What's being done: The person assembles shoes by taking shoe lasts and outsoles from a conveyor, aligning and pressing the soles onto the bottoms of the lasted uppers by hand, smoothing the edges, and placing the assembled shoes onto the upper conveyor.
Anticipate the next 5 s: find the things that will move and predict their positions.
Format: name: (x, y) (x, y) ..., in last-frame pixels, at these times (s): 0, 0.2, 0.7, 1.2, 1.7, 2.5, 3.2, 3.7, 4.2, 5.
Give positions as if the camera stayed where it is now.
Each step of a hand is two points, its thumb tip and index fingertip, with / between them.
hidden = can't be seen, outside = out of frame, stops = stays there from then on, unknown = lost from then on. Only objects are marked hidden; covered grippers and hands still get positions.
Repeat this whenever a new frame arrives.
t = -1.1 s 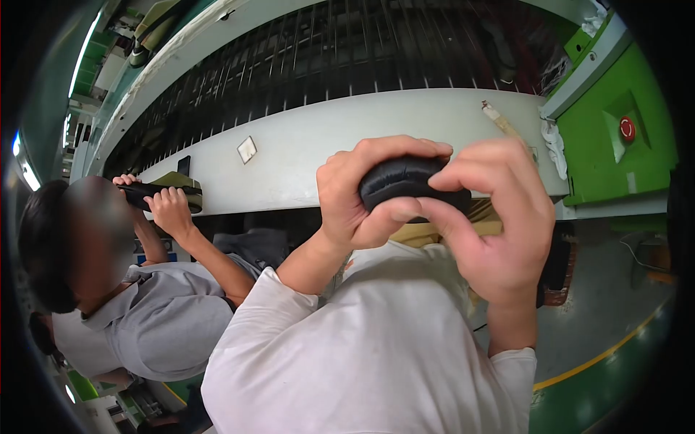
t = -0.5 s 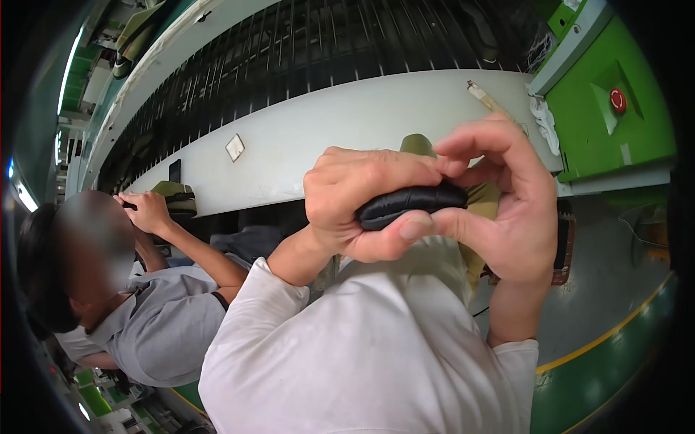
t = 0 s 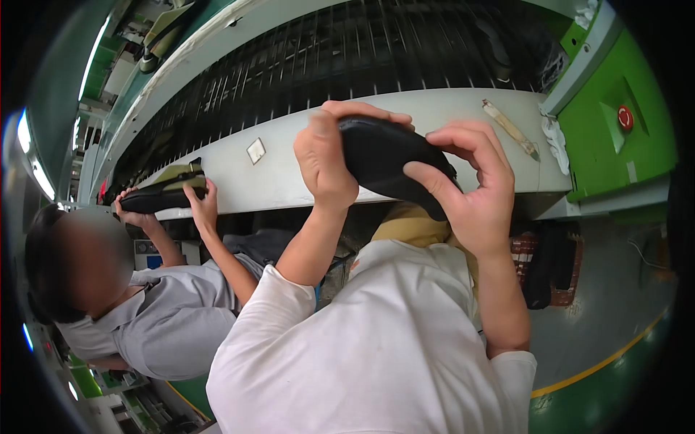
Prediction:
olive green shoe with black sole: (399, 163) (382, 159) (376, 155) (378, 160) (436, 141) (464, 118) (470, 115) (445, 112) (449, 112) (424, 98)
left hand: (311, 111)/(381, 116) (289, 110)/(367, 111) (292, 108)/(324, 113) (291, 147)/(318, 146) (348, 128)/(350, 117) (426, 86)/(413, 38) (440, 72)/(428, 35) (418, 87)/(404, 34) (416, 108)/(411, 53) (434, 124)/(413, 51)
right hand: (412, 167)/(434, 141) (408, 157)/(427, 144) (419, 194)/(444, 169) (428, 191)/(423, 154) (444, 119)/(457, 93) (453, 159)/(511, 107) (451, 161)/(500, 108) (427, 150)/(479, 96) (437, 149)/(482, 93) (430, 140)/(462, 79)

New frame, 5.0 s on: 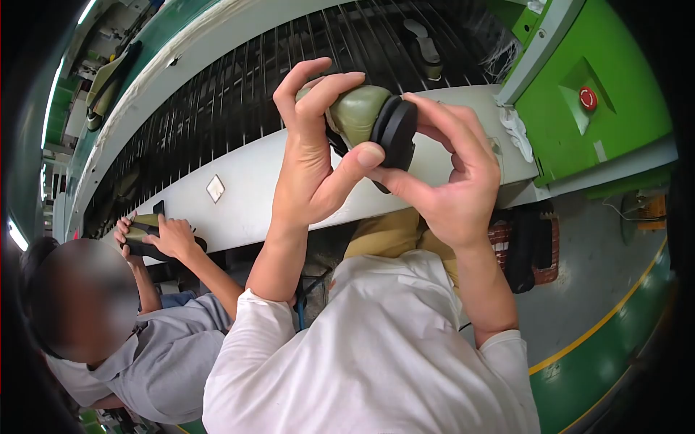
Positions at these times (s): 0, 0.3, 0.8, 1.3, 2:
olive green shoe with black sole: (371, 125) (375, 127) (386, 130) (379, 137) (370, 138)
left hand: (385, 152)/(355, 76) (394, 161)/(370, 81) (422, 143)/(382, 84) (413, 155)/(380, 89) (378, 128)/(367, 77)
right hand: (384, 166)/(411, 97) (389, 165)/(415, 100) (384, 166)/(421, 106) (408, 160)/(412, 116) (395, 136)/(397, 106)

